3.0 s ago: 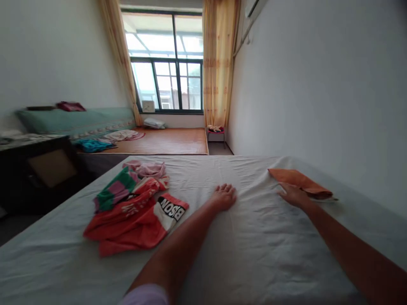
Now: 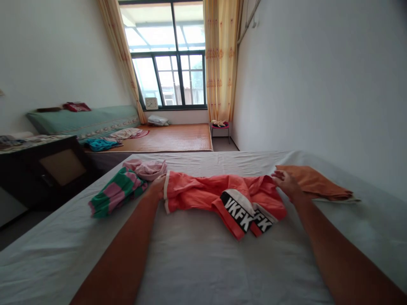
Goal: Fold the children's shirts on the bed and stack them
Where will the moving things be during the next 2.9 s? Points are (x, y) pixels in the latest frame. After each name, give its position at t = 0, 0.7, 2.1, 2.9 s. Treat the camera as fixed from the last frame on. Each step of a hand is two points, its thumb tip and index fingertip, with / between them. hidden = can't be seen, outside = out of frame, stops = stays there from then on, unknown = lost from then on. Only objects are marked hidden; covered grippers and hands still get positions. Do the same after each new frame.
red printed T-shirt: (223, 197) (225, 189) (227, 189) (220, 187)
right hand: (271, 174)/(269, 172) (240, 142)/(238, 145) (268, 182)/(264, 180) (281, 210)/(278, 210)

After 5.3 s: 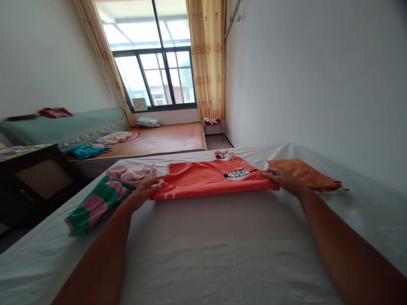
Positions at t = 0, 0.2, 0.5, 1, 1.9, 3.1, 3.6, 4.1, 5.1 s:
red printed T-shirt: (213, 179) (213, 185) (209, 185) (210, 184) (209, 183) (212, 183) (206, 185) stops
left hand: (163, 188)/(164, 179) (159, 195)/(162, 188) (166, 188)/(169, 185) (167, 187)/(169, 187) (191, 196)/(192, 186) (198, 185)/(202, 181) (227, 177)/(223, 168) (224, 176)/(231, 179) (178, 172)/(175, 168)
right hand: (262, 175)/(265, 180) (263, 187)/(269, 188) (254, 177)/(252, 174) (252, 174)/(247, 171) (242, 185)/(244, 176) (243, 174)/(239, 168) (245, 174)/(244, 171) (256, 172)/(252, 174) (238, 177)/(234, 172)

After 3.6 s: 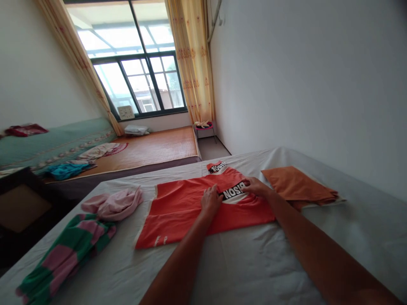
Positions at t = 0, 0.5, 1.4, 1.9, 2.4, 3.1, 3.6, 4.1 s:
red printed T-shirt: (200, 208) (201, 207) (202, 207) (206, 207) (204, 208) (200, 216) (208, 215) (199, 216)
left hand: (222, 196)/(217, 185) (218, 197)/(226, 199) (168, 194)/(165, 188) (158, 195)/(158, 186) (160, 189)/(163, 185) (148, 222)/(155, 222) (191, 213)/(200, 201) (220, 204)/(223, 198)
right hand: (241, 191)/(240, 187) (252, 188)/(248, 191) (233, 194)/(229, 187) (226, 168)/(226, 166) unknown

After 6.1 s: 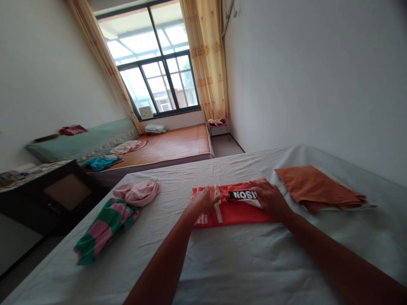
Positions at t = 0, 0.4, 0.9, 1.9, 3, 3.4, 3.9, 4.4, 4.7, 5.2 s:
red printed T-shirt: (232, 205) (232, 205) (234, 204) (231, 199) (227, 203) (229, 203) (321, 185) (318, 186) stops
left hand: (218, 196)/(210, 190) (213, 203)/(213, 195) (198, 201)/(194, 190) (248, 197)/(250, 187) (220, 200)/(217, 191) (216, 197)/(215, 189) (217, 200)/(217, 193) (218, 203)/(218, 195) (206, 201)/(207, 194) (160, 186)/(160, 185)
right hand: (258, 193)/(249, 190) (260, 192)/(251, 188) (272, 183)/(265, 180) (265, 192)/(257, 190) (235, 190)/(240, 178) (238, 191)/(241, 177) (318, 165)/(319, 155) unknown

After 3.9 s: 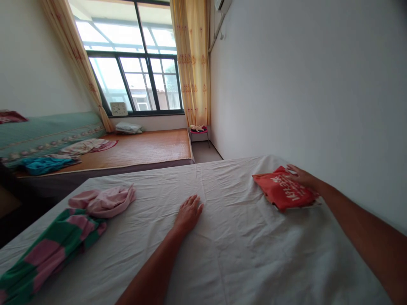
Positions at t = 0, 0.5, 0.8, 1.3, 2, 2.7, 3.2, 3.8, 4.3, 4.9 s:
pink T-shirt with red collar: (105, 201) (105, 201) (105, 201) (102, 203) (192, 201) (199, 205) (215, 221) (220, 227) (213, 211) (198, 193)
left hand: (201, 206)/(200, 199) (202, 210)/(202, 201) (190, 208)/(191, 200) (138, 193)/(138, 192) (178, 207)/(183, 205) (177, 200)/(178, 197) (215, 262)/(226, 260) (179, 199)/(181, 199) (194, 228)/(202, 219) (145, 186)/(150, 187)

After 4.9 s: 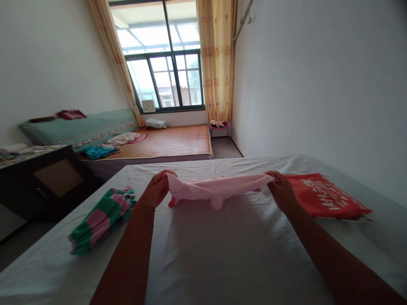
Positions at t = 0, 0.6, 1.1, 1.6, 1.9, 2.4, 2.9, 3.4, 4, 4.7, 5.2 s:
pink T-shirt with red collar: (218, 188) (217, 146) (225, 211) (220, 211) (217, 213) (223, 209) (221, 212) (217, 210) (216, 205) (217, 196) (219, 194)
left hand: (170, 176)/(174, 177) (164, 139)/(165, 136) (177, 197)/(181, 194) (184, 187)/(191, 181) (188, 190)/(195, 184) (212, 244)/(212, 235) (179, 267)/(193, 248) (180, 254)/(187, 254) (187, 216)/(187, 217) (182, 206)/(186, 201) (207, 223)/(211, 208)
right hand: (267, 180)/(266, 176) (275, 142)/(273, 138) (266, 202)/(258, 203) (235, 205)/(232, 195) (239, 201)/(235, 193) (249, 195)/(245, 187) (251, 209)/(251, 209) (250, 235)/(244, 235) (252, 201)/(250, 201) (254, 200)/(251, 188) (224, 225)/(219, 206)

